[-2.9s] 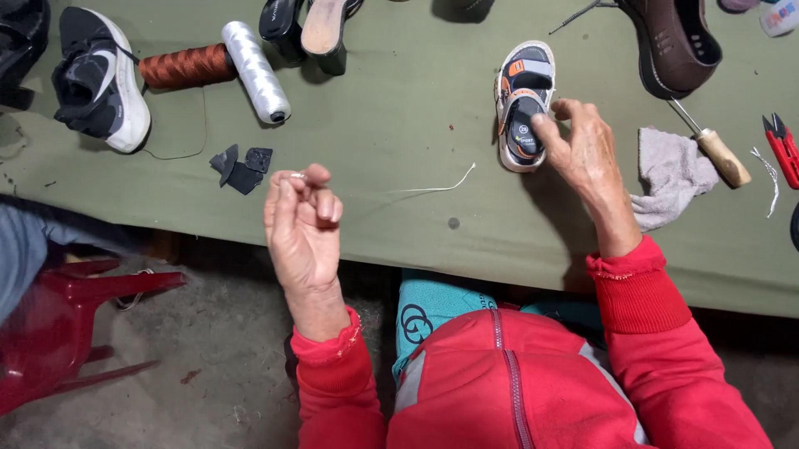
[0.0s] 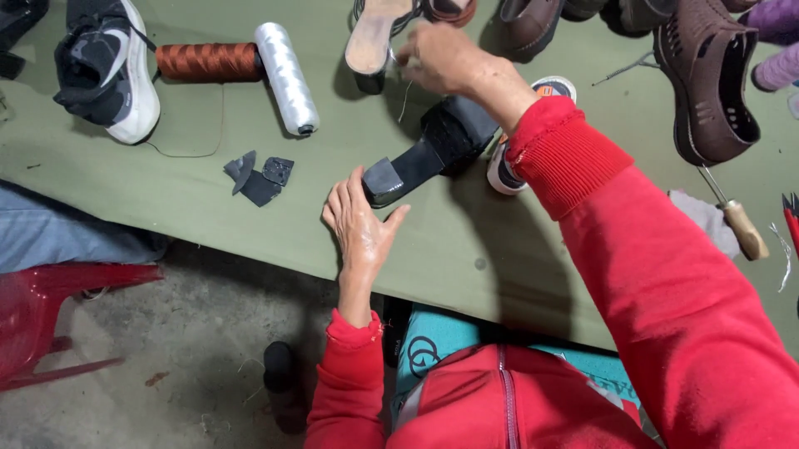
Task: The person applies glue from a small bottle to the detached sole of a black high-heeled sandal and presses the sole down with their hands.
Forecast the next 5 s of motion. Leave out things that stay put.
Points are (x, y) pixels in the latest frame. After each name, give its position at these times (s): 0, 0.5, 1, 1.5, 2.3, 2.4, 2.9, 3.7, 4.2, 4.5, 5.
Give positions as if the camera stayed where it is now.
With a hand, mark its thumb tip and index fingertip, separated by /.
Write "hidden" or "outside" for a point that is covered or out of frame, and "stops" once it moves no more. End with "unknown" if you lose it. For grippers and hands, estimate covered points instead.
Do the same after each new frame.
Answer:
black high-heeled sandal: (431, 152) (430, 154) (416, 156) (369, 180) (543, 241) (554, 241) (540, 245) (540, 255) (546, 253) (553, 257) (532, 245)
child's grey and orange sandal: (524, 140) (524, 140) (524, 140) (546, 135) (530, 128) stops
length of white thread: (406, 95) (419, 84) stops
small stained pink sponge: hidden hidden hidden (507, 192) (634, 192) (618, 189) (590, 195) (654, 186) (671, 175) (697, 191) (713, 245)
left hand: (407, 208)/(362, 171) (404, 201)/(374, 181) (384, 202)/(360, 188) (345, 252)/(296, 234) (491, 295)/(499, 254) (507, 292)/(513, 252) (476, 235)/(516, 245) (531, 276)/(540, 274) (531, 288)/(541, 283) (534, 281)/(553, 283) (502, 258)/(543, 278)
right hand: (404, 56)/(404, 54) outside unknown

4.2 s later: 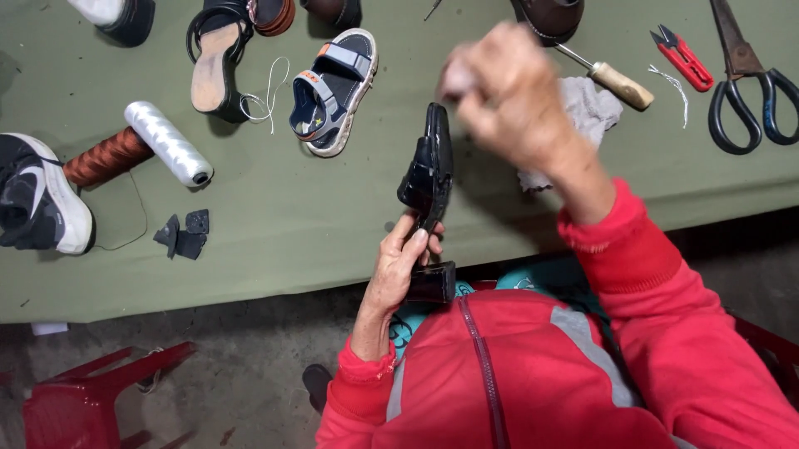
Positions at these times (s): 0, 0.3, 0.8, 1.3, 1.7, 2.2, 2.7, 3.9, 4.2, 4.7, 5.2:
black high-heeled sandal: (431, 193) (422, 195) (423, 190) (423, 190) (421, 167) (408, 146) (425, 144) (434, 172) (417, 142) (390, 142) (383, 128)
small stained pink sponge: (458, 79) (483, 82) (502, 125) (510, 103) (490, 125) (479, 155) (470, 118) (523, 19) (518, 69) (527, 60) (444, 149)
left hand: (424, 230)/(438, 222) (404, 225)/(435, 218) (397, 215)/(445, 216) (397, 215)/(440, 224) (397, 187)/(446, 193) (385, 169)/(436, 167) (423, 181)/(430, 151) (428, 223)/(424, 213) (415, 206)/(398, 173) (398, 198)/(366, 160) (380, 157)/(373, 128)
right hand: (469, 99)/(453, 91) (491, 94)/(477, 51) (494, 129)/(496, 89) (512, 121)/(498, 93) (487, 138)/(488, 107) (477, 158)/(473, 131) (465, 123)/(472, 93) (544, 22)/(509, 32) (520, 86)/(517, 45) (530, 77)/(538, 68) (446, 156)/(443, 128)

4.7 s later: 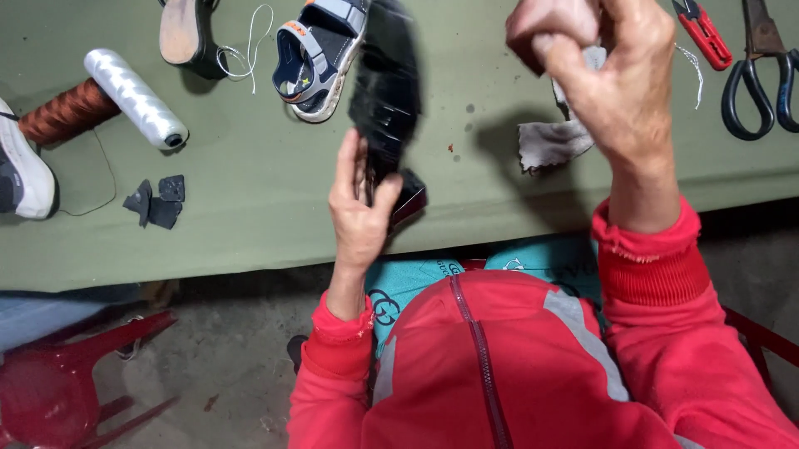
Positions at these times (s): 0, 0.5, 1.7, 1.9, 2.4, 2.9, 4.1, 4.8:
black high-heeled sandal: (387, 112) (380, 95) (357, 75) (379, 64) outside outside (436, 28) (417, 8)
small stained pink sponge: (549, 25) (450, 124) (492, 101) (475, 115) (647, 19) outside (561, 52) (554, 78)
left hand: (394, 175)/(361, 131) (376, 129)/(368, 95) (345, 88)/(345, 78) (369, 78)/(376, 78) outside outside (458, 73)/(457, 33) (427, 48)/outside
right hand: (550, 45)/(561, 35) (452, 131)/(452, 99) (490, 119)/(486, 81) (486, 127)/(481, 89) (617, 48)/outside outside (535, 69)/(568, 16) (541, 88)/(544, 48)

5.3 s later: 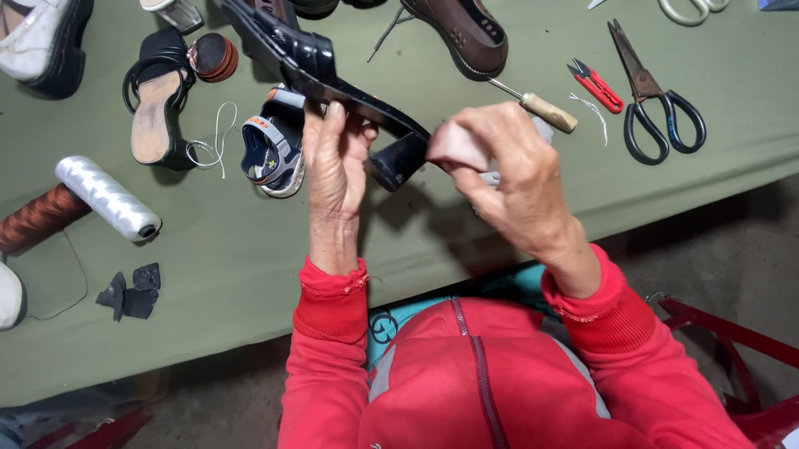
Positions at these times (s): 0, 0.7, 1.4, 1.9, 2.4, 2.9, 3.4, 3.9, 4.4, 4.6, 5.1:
black high-heeled sandal: (331, 85) (325, 79) (339, 93) (354, 160) (340, 143) (351, 108) (370, 138) (389, 186) (389, 198) stops
small stained pink sponge: (458, 147) (454, 132) (480, 164) (434, 132) (406, 160) (406, 160) (406, 160) hidden hidden hidden hidden
small white glue bottle: outside outside outside outside outside outside (553, 9) (489, 113) (486, 143) (500, 125) (498, 130)
left hand: (338, 106)/(327, 86) (334, 98)/(311, 75) (341, 109)/(341, 95) (353, 184)/(357, 176) (339, 169)/(348, 145) (361, 133)/(348, 101) (373, 161)/(345, 124) (385, 212)/(365, 161) (382, 225)/(359, 172) stops
right hand: (450, 156)/(454, 120) (439, 150)/(444, 113) (467, 178)/(466, 155) (422, 141)/(427, 115) (535, 35)/(550, 17) outside (546, 21)/(562, 2) (484, 131)/(485, 97) (489, 158)/(484, 127) (494, 142)/(498, 110) (494, 146)/(498, 116)

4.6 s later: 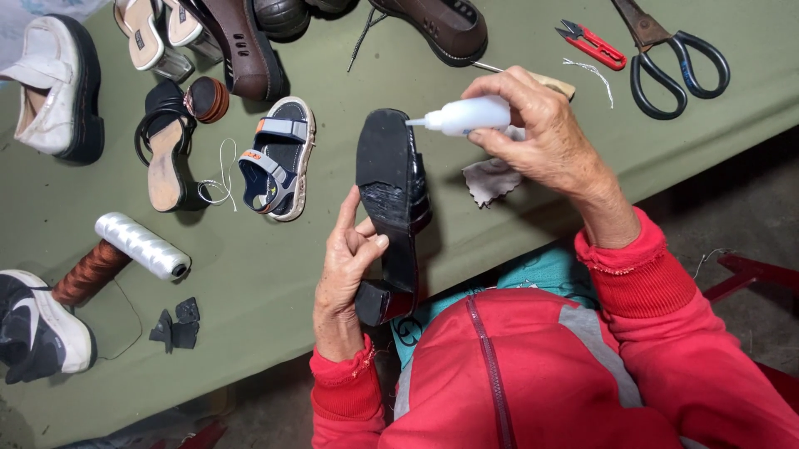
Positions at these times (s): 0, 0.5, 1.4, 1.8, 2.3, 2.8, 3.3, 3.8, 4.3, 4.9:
black high-heeled sandal: (391, 210) (388, 207) (391, 210) (386, 203) (386, 201) (390, 200) (391, 201) (396, 207) (394, 213) (356, 203)
small white glue bottle: (472, 116) (471, 122) (472, 108) (471, 128) (467, 141) (465, 143) (471, 139) (485, 106) (488, 106) (479, 96)
left hand: (385, 239)/(358, 185) (383, 237)/(356, 183) (385, 239)/(358, 181) (382, 233)/(350, 178) (383, 231)/(352, 176) (386, 230)/(355, 176) (386, 231)/(355, 177) (387, 238)/(361, 181) (383, 245)/(359, 181) (358, 235)/(355, 188)
right hand: (472, 134)/(468, 101) (472, 138)/(469, 107) (478, 124)/(468, 90) (476, 140)/(464, 108) (470, 150)/(459, 116) (468, 156)/(457, 124) (474, 150)/(464, 113) (488, 122)/(481, 90) (492, 124)/(488, 88) (482, 108)/(485, 79)

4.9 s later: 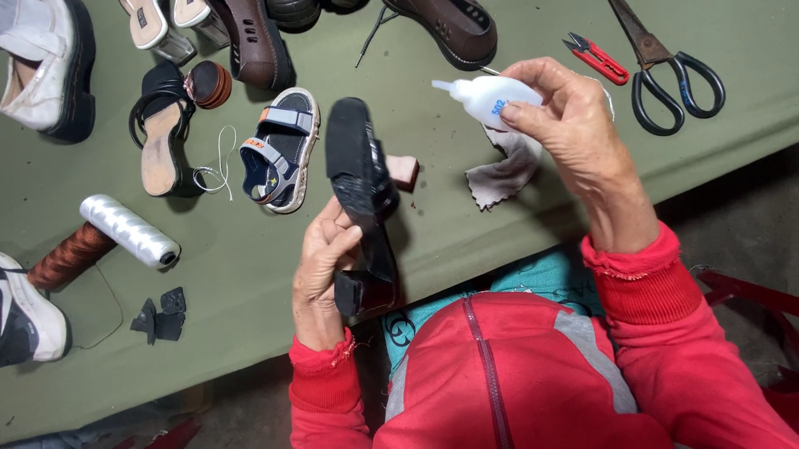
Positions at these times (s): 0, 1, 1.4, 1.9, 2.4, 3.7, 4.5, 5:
black high-heeled sandal: (362, 200) (367, 196) (367, 195) (366, 195) (361, 194) (348, 164) (344, 158) (340, 151)
small white glue bottle: (497, 100) (504, 100) (512, 157) (533, 124) (532, 98) (460, 110) (427, 155) (423, 165)
left hand: (363, 231)/(361, 184) (365, 226)/(328, 174) (362, 223)/(327, 171) (367, 222)/(364, 191) (365, 221)/(359, 198) (336, 209)/(336, 190) (327, 208)/(326, 183) (327, 202)/(324, 177)
right hand: (499, 111)/(502, 83) (500, 116)/(536, 76) (498, 170)/(558, 171) (514, 139)/(574, 146) (516, 109)/(560, 118) (453, 125)/(477, 95) (429, 171)/(443, 140) (427, 178)/(441, 146)

